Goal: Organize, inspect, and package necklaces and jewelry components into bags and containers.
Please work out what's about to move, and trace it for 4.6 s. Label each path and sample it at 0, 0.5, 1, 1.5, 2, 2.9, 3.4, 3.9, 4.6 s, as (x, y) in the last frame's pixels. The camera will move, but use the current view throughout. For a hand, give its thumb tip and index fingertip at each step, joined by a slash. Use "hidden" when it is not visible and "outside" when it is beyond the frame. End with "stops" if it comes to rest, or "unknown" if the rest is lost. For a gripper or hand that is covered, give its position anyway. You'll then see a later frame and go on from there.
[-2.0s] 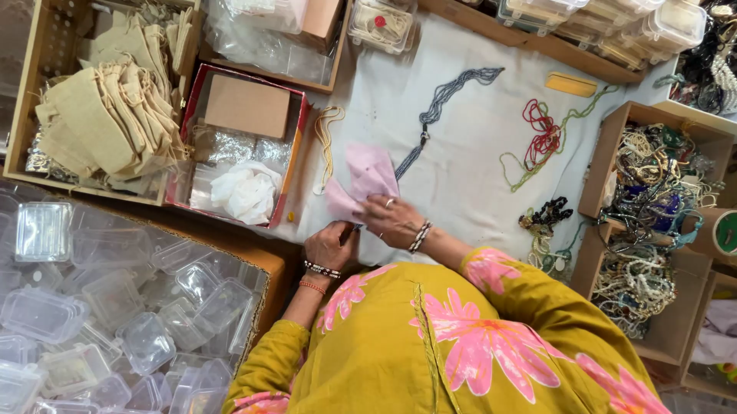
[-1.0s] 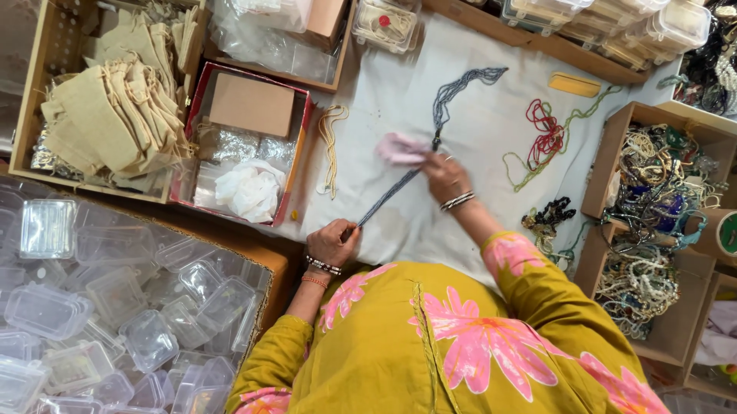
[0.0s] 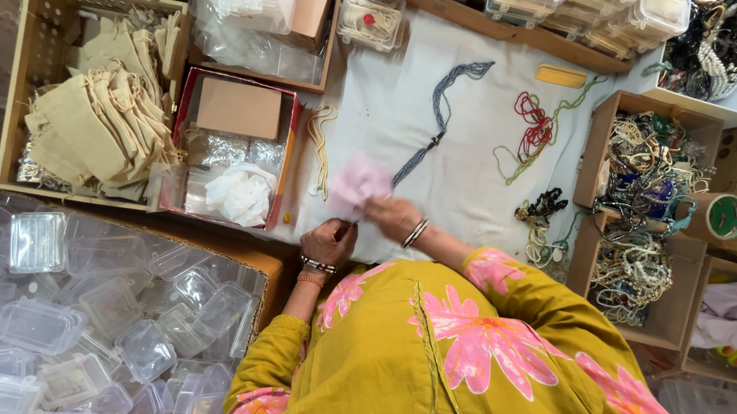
blue multi-strand bead necklace: (435, 140) (441, 132) (438, 140) (439, 143) (442, 141) (441, 144) (443, 139) (444, 139) (448, 126)
pink wiping cloth: (359, 185) (420, 139) (397, 164) (360, 198) (409, 147) (363, 191) (416, 142) (414, 146) (424, 146)
right hand: (381, 214)/(359, 207) (438, 157)/(431, 152) (414, 179)/(408, 176) (381, 218)/(366, 215) (415, 172)/(406, 168) (381, 215)/(363, 211) (424, 169)/(417, 163) (435, 164)/(429, 159) (441, 169)/(432, 160)

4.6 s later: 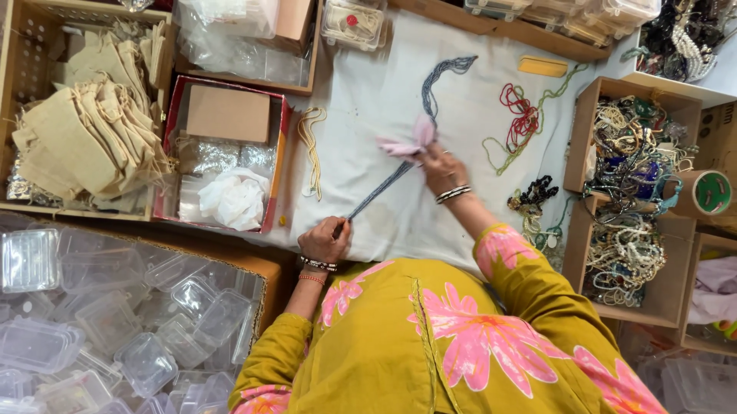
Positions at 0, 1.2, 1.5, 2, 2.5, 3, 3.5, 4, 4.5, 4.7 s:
blue multi-strand bead necklace: (433, 118) (430, 123) (418, 157) (418, 155) (405, 174) (412, 170) (433, 152) (431, 161) (423, 170) (432, 164)
pink wiping cloth: (411, 140) (465, 170) (463, 170) (384, 173) (415, 140) (441, 121) (406, 154) (391, 168) (461, 125) (393, 168)
left hand: (347, 222)/(342, 224) (413, 157)/(409, 155) (384, 205)/(378, 201) stops
right hand: (430, 161)/(420, 154) (470, 204)/(473, 192) (471, 204)/(470, 196) (410, 192)/(390, 180) (424, 163)/(416, 152) (460, 144)/(445, 132) (426, 179)/(404, 164) (406, 196)/(386, 186) (466, 148)/(454, 137) (405, 199)/(387, 189)

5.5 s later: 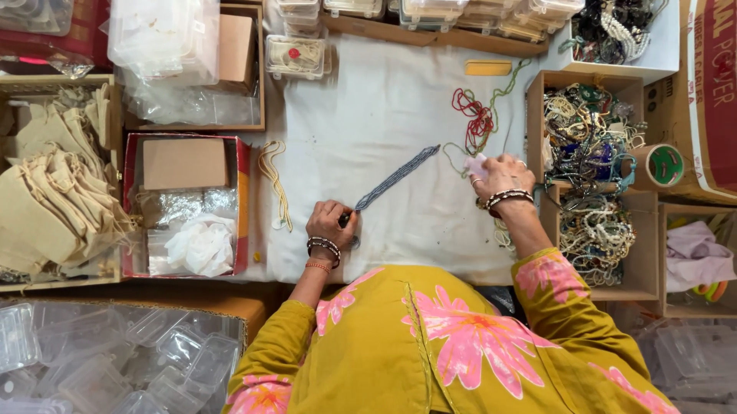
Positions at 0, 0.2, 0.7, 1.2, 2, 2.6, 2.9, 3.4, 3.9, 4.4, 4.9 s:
blue multi-strand bead necklace: (394, 178) (396, 177) (394, 179) (391, 185) (407, 173) (405, 177) (382, 193) (407, 180) (401, 190) (415, 189) (413, 200)
pink wiping cloth: (476, 168) (517, 182) (517, 182) (493, 168) (369, 181) (368, 181) (412, 155) (361, 197) (484, 156) (531, 194) (531, 194)
left hand: (353, 213)/(348, 214) (353, 213)/(348, 213) (349, 216)/(346, 210) (352, 217)/(349, 206) (353, 216)/(347, 212) (352, 215)/(348, 213) (352, 216)/(348, 215) (352, 215)/(348, 213) (354, 215)/(350, 214) (395, 215)/(391, 210) (398, 213)/(402, 205)
right hand: (479, 178)/(484, 166) (450, 162)/(444, 149) (441, 152)/(443, 147) (486, 175)/(495, 156) (372, 216)/(362, 202) (377, 197)/(369, 183) (428, 176)/(410, 168) (387, 216)/(368, 206) (487, 179)/(481, 161) (399, 221)/(394, 205) (428, 194)/(423, 190)

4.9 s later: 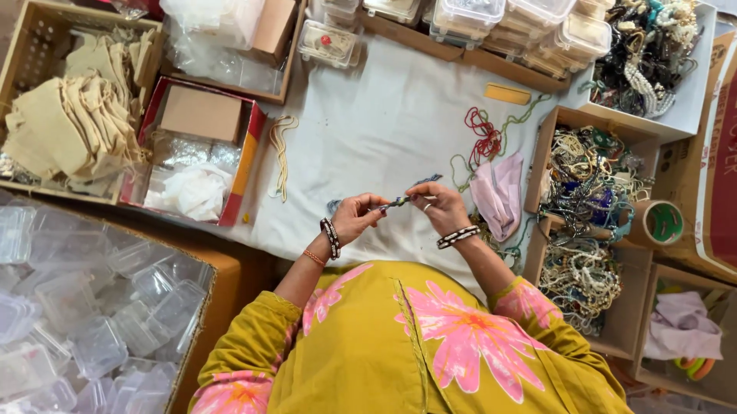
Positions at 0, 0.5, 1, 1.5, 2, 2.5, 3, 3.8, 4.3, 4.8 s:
blue multi-strand bead necklace: (398, 201) (399, 205) (400, 208) (409, 181) (401, 171) (403, 169) (409, 147) (401, 150) (397, 149) (395, 146)
left hand: (382, 211)/(388, 204) (385, 202)/(391, 200) (416, 229)/(418, 220) (381, 222)/(390, 223) (360, 205)/(364, 193) (395, 189)/(375, 139) (391, 179)/(396, 178) (360, 179)/(364, 169) (351, 177)/(353, 169) (347, 176)/(350, 167)
right hand: (414, 199)/(410, 194) (398, 216)/(396, 201) (410, 204)/(408, 194) (450, 146)/(447, 142) (442, 135)/(440, 138) (421, 143)/(416, 144) (439, 112)/(437, 113) (441, 120)/(441, 120) (443, 122)/(440, 115) (443, 119)/(441, 111)

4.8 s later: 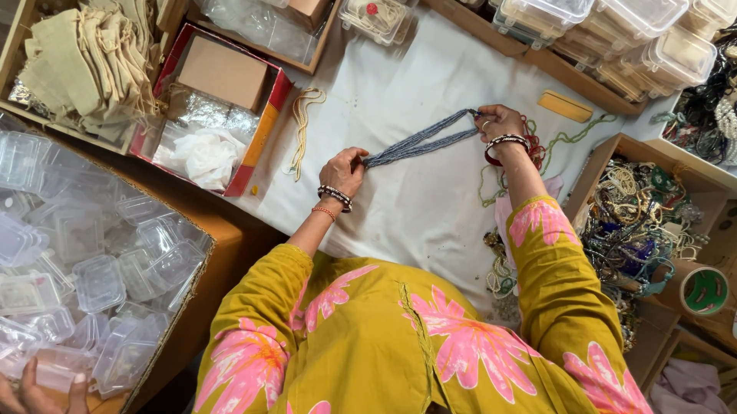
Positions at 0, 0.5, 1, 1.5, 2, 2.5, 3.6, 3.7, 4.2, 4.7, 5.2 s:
blue multi-strand bead necklace: (419, 140) (421, 140) (423, 139) (451, 122) (410, 150) (445, 146) (424, 145) (438, 140) (428, 145) (450, 137) (440, 140)
pink wiping cloth: (506, 219) (506, 219) (528, 195) (418, 143) (452, 116) (382, 148) (459, 102) (397, 120) (468, 93) (405, 126) (397, 128)
left hand: (361, 163)/(365, 154) (367, 166)/(367, 159) (370, 162)/(366, 158) (368, 166)/(363, 162) (367, 171)/(360, 172) (367, 178)/(360, 178) (371, 166)/(365, 167) stops
right hand: (478, 121)/(478, 111) (485, 123)/(492, 110) (507, 236)/(515, 212) (392, 161)/(382, 148) (473, 142)/(462, 118) (397, 170)/(383, 148) (470, 138)/(464, 112) (416, 161)/(405, 136) (484, 136)/(474, 114) (424, 156)/(411, 139) (407, 168)/(383, 150)

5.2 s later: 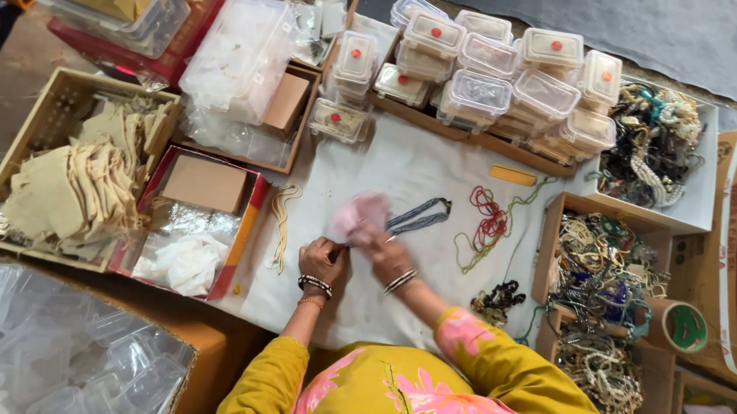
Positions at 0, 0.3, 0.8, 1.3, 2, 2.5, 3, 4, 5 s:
blue multi-strand bead necklace: (403, 221) (385, 231) (401, 223) stops
pink wiping cloth: (362, 217) (386, 209) (347, 230) (425, 189) (426, 191) (388, 216) (351, 236) (444, 314) (444, 314)
right hand: (378, 250)/(354, 237) (415, 238)/(396, 216) (372, 260)/(351, 242) (443, 221)/(433, 198) (449, 217)/(441, 201) (421, 239)/(407, 218) (379, 262)/(358, 248) (468, 247)/(468, 237) (456, 219)/(457, 220)

